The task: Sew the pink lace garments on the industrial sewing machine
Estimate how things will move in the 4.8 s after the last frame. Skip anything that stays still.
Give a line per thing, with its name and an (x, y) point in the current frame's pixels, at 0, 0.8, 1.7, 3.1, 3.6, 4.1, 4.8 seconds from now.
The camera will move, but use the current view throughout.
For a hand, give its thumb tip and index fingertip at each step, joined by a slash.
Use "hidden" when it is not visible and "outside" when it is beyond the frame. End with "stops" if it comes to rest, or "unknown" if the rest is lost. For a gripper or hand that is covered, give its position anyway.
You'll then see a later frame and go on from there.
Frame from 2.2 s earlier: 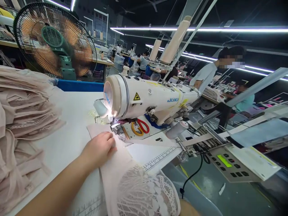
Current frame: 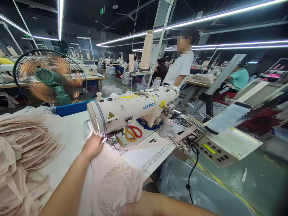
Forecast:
pink lace bra piece: (115, 180) (113, 181) (105, 191) (113, 181) (114, 185) (116, 189) (116, 192)
red and yellow handled scissors: (132, 132) (132, 132) (132, 132) (131, 126) (132, 128) (131, 129) (130, 130)
left hand: (103, 139)/(103, 143) (103, 139)/(103, 143) (90, 148)/(85, 141) (92, 165)/(88, 150) (91, 165)/(87, 152) (86, 164)/(84, 164) (88, 172)/(87, 156)
right hand: (127, 215)/(108, 215) (122, 211)/(107, 207) outside (130, 129)/(133, 126) (134, 135)/(136, 134) unknown

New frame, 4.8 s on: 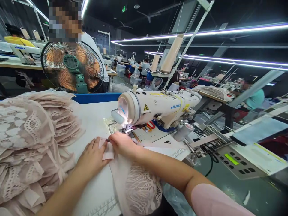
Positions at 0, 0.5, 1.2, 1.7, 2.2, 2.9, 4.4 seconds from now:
left hand: (108, 157)/(105, 142) (108, 158)/(105, 144) (108, 158)/(106, 143) (108, 158)/(106, 142) (114, 160)/(109, 143) stops
right hand: (111, 142)/(110, 141) (105, 139)/(105, 139) (110, 139)/(109, 139) (117, 141)/(115, 141) (113, 139)/(113, 140) (119, 140)/(118, 141) (125, 141)/(124, 141)

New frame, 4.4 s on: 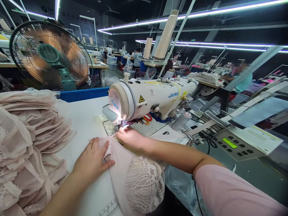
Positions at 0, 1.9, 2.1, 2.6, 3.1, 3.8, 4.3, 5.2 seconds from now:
pink lace bra piece: (137, 177) (137, 179) (129, 183) (121, 183) (125, 187) outside hidden hidden
red and yellow handled scissors: (146, 119) (146, 119) (146, 119) (146, 119) (146, 119) (146, 119) (146, 119) (158, 127)
long pink elastic strip: (162, 141) (162, 141) (162, 139) (155, 137) (159, 135) (159, 135) (158, 135) (150, 142)
left hand: (111, 159)/(107, 142) (111, 168)/(106, 170) (101, 155)/(94, 166) (107, 132)/(103, 128) (108, 126)/(100, 121) (138, 150)/(130, 147) (150, 153)/(145, 150) (159, 154)/(160, 151)
right hand: (122, 139)/(120, 139) (114, 139)/(113, 139) (127, 144)/(128, 145) (146, 139)/(143, 136) (171, 171)/(167, 167) outside outside unknown

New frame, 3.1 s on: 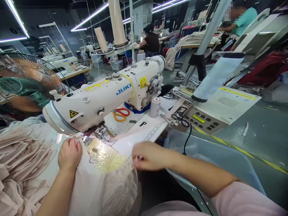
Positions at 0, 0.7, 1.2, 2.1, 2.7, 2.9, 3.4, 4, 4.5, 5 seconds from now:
pink lace bra piece: (106, 189) outside hidden hidden hidden hidden hidden hidden hidden hidden
red and yellow handled scissors: (120, 113) (120, 113) (120, 113) (124, 124) (129, 136) (127, 138) (125, 141) (125, 141) (125, 140) (122, 139)
long pink elastic strip: (130, 133) (130, 133) (129, 133) (127, 141) (127, 139) (127, 137) (127, 138) (127, 138) (127, 138) (134, 139)
left hand: (79, 141)/(74, 137) (101, 158)/(100, 155) (118, 155)/(118, 152) (130, 152)/(134, 148) (136, 154)/(137, 149) (136, 154)/(137, 149) (136, 155)/(138, 152) (135, 155)/(137, 151) (135, 155)/(138, 152) (139, 156)/(141, 155)
right hand: (134, 169)/(136, 164) outside outside unknown

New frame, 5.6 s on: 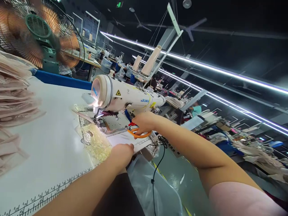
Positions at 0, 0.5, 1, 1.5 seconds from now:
red and yellow handled scissors: (135, 130) (137, 130) (126, 122) (129, 122)
long pink elastic strip: (137, 145) (128, 147) (118, 143) (108, 133)
left hand: (130, 151)/(128, 151) (110, 151)/(107, 155) (98, 143)/(93, 150) (89, 119)/(90, 119)
right hand: (136, 137)/(137, 127) (139, 135)/(138, 127) (125, 123)/(126, 121) (119, 137)/(119, 141)

